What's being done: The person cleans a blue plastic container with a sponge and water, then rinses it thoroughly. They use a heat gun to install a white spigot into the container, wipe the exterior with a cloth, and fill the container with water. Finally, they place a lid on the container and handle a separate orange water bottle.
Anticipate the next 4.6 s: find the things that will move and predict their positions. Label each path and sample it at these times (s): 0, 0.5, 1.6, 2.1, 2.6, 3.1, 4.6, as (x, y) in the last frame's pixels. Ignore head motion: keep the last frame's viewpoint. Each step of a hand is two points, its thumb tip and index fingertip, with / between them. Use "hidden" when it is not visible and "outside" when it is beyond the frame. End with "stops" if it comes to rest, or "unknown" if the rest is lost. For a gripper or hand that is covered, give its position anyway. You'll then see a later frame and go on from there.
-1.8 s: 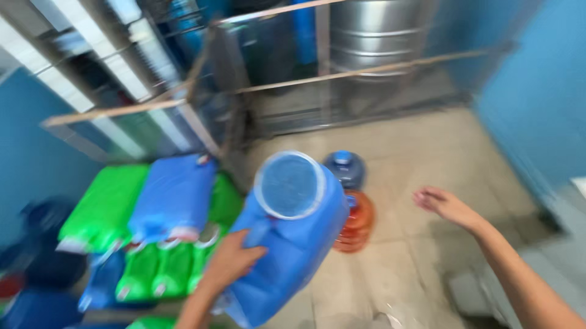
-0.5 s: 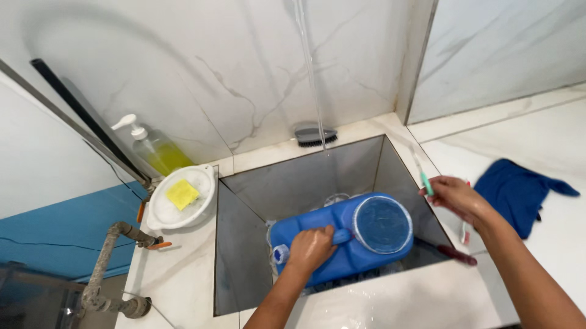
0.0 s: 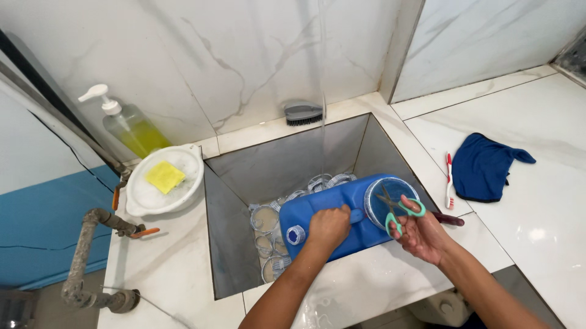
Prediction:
blue plastic container: (343, 222) (347, 220) (343, 224) (344, 222) (342, 223) (340, 223) (305, 202)
green-handled scissors: (398, 210) (387, 205) (373, 179) (361, 184) (360, 174) (361, 166) (379, 176)
round blue lid: (392, 203) (395, 202) (392, 210) (391, 211) (390, 210) (387, 209) (253, 164)
small plastic cap seal: (296, 235) (301, 234) (294, 237) (293, 239) (292, 241) (289, 242) (328, 192)
left hand: (343, 220)/(341, 217) (347, 216)/(347, 216) (342, 222)/(341, 219) (343, 226)/(339, 222) (344, 228)/(339, 222) (342, 228)/(336, 224) (296, 168)/(296, 170)
right hand: (404, 194)/(396, 225) (406, 190)/(392, 218) (376, 185)/(372, 171) (375, 189)/(369, 179) (370, 183)/(365, 173) (372, 176)/(372, 167) (361, 180)/(362, 204)

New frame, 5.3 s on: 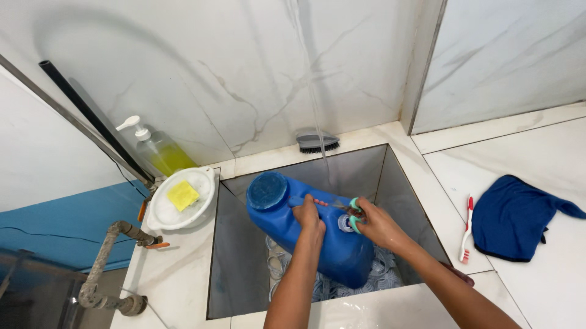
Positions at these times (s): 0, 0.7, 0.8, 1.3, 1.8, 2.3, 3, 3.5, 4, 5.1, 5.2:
blue plastic container: (313, 230) (306, 233) (305, 232) (304, 240) (306, 223) (301, 234) (316, 235) (300, 235) (303, 226) (292, 232) (297, 234)
green-handled scissors: (351, 212) (369, 221) (385, 216) (440, 165) (443, 171) (446, 178) stops
yellow sponge: (182, 195) (182, 195) (182, 195) (182, 195) (179, 194) (261, 149) (311, 187) (316, 182) hidden (317, 245) (310, 194)
round blue lid: (267, 191) (252, 211) (251, 214) (261, 192) (277, 197) (311, 192) (340, 195) (287, 182) (287, 176) (259, 190) (266, 189)
small plastic cap seal: (346, 223) (361, 229) (374, 234) hidden hidden hidden hidden hidden hidden hidden hidden
left hand: (312, 196)/(305, 194) (298, 193)/(300, 195) (297, 192)/(298, 195) (280, 228)/(278, 226) (279, 235)/(270, 231) (301, 222)/(295, 217) (322, 225)/(309, 226) (289, 212)/(278, 214) (286, 206)/(276, 211) (257, 215)/(259, 228) (265, 215)/(264, 227)
right hand: (355, 220)/(357, 207) (370, 223)/(375, 217) (381, 220)/(387, 213) (423, 171)/(428, 167) (167, 209)/(166, 184) (270, 158)/(266, 150) (310, 196)/(305, 185) (316, 194)/(315, 184) (293, 240)/(288, 237) (315, 241)/(319, 228) (308, 201)/(312, 189)

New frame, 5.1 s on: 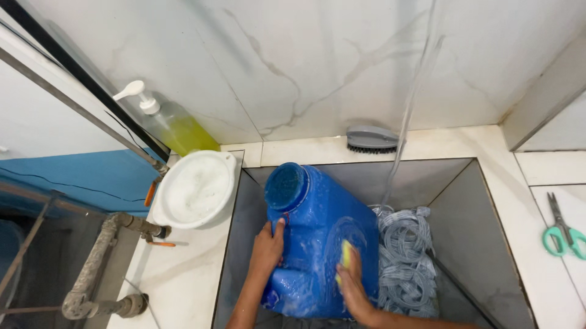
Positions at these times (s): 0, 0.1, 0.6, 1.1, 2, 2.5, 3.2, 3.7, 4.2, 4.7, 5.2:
blue plastic container: (320, 245) (326, 250) (329, 250) (340, 243) (352, 247) (341, 255) (354, 249) (366, 249) (372, 243) (387, 261) (335, 253)
yellow sponge: (346, 258) (348, 198) (334, 168) (371, 217) (381, 196) (376, 193) (405, 193) (431, 193) (442, 194) (412, 202) (383, 210)
round blue lid: (287, 186) (296, 187) (306, 190) (312, 265) (283, 286) (294, 282) (314, 268) (420, 236) (426, 201) (451, 247) (351, 214)
left hand: (282, 219)/(281, 231) (291, 221)/(287, 232) (293, 227)/(295, 240) (299, 212)/(271, 192) (318, 231)/(308, 205) (307, 211)/(296, 193) (333, 198)/(316, 176) (364, 241)/(348, 221) (393, 232)/(372, 222) (396, 262)/(372, 243) (325, 251)/(305, 245)
right hand: (345, 254)/(352, 237) (345, 206)/(351, 191) (335, 181)/(337, 161) (368, 212)/(364, 209) (375, 191)/(366, 201) (377, 194)/(378, 193) (332, 227)/(332, 224) (431, 205)/(435, 188) (443, 211)/(440, 196) (400, 220)/(405, 214) (393, 206)/(388, 203)

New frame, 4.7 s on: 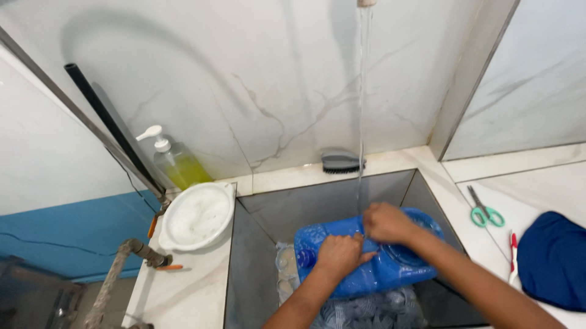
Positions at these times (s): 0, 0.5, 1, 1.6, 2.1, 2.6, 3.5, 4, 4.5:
blue plastic container: (368, 258) (330, 259) (331, 258) (329, 252) (352, 242) (369, 236) (326, 250) (353, 244) (362, 248)
yellow sponge: (379, 205) (359, 214) (195, 223) stops
round blue lid: (414, 236) (334, 224) (318, 208) (334, 199) (379, 197) (407, 195) (327, 196) (384, 195) (404, 227)
left hand: (376, 257)/(354, 246) (316, 259)/(297, 259) (311, 238)/(296, 246) (319, 232)/(302, 232) (348, 218)/(340, 209) (373, 206)/(370, 192) (312, 225)/(300, 219) (368, 219)/(354, 213) (361, 233)/(357, 223)
right hand: (373, 225)/(376, 221) (366, 211)/(362, 211) (294, 177)/(291, 183) (359, 170)/(356, 177) (353, 164)/(349, 171) (354, 170)/(344, 174) (355, 167)/(353, 174) (358, 172)/(379, 164) (383, 238)/(380, 227)

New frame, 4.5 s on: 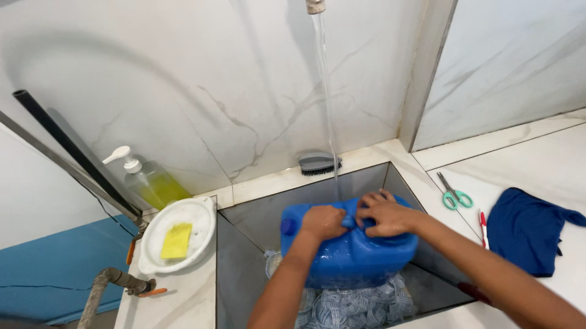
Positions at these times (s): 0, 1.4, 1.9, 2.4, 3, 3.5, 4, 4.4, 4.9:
blue plastic container: (348, 245) (339, 252) (347, 261) (307, 292) (301, 297) (303, 294) (303, 294) (303, 294) (310, 294)
round blue lid: (385, 219) (373, 225) (328, 181) (322, 182) (326, 187) (320, 177) (423, 154) (391, 191) (443, 174)
translucent inner lid: hidden (349, 263) (390, 262) (317, 297) (320, 299) (320, 215) (339, 180) (380, 187) (438, 174)
left hand: (345, 231)/(340, 221) (321, 223)/(322, 224) (342, 267)/(338, 253) (287, 292)/(282, 300) (300, 283)/(298, 279) (296, 201)/(292, 200) (325, 170)/(325, 164) (378, 187)/(376, 173) (292, 301)/(281, 268)
right hand: (366, 233)/(363, 222) (374, 247)/(339, 212) (339, 173)/(338, 162) (335, 166)/(332, 165) (340, 171)/(344, 167) (326, 164)/(331, 160) (420, 159)/(421, 136) (390, 179)/(390, 168) (455, 163)/(453, 160)

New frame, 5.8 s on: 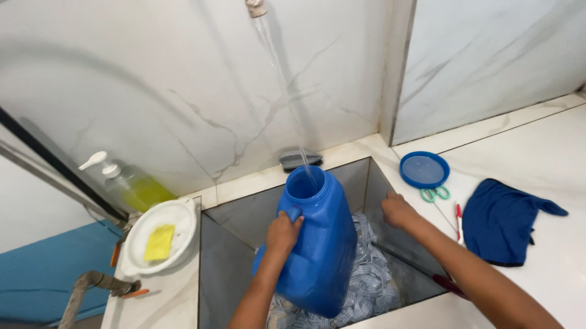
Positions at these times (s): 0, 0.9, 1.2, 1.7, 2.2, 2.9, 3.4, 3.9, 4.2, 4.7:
blue plastic container: (313, 245) (317, 246) (331, 236) (325, 245) (287, 233) (240, 198) (243, 194) (239, 194) (234, 222) (289, 200)
left hand: (302, 218)/(286, 221) (295, 215)/(289, 212) (316, 193)/(314, 192) (311, 211)/(308, 218) (215, 273)/(236, 272) (137, 283)/(161, 272) (134, 281)/(158, 272) (133, 279)/(152, 273) (111, 293)/(137, 286) (130, 245)/(152, 232)
right hand: (387, 215)/(383, 211) (308, 169)/(306, 178) (301, 152)/(296, 160) (321, 215)/(306, 192) (279, 188)/(270, 157) (281, 113)/(288, 103) (287, 110)/(297, 108) (294, 119)/(307, 121) (273, 133)/(289, 135) (332, 158)/(337, 163)

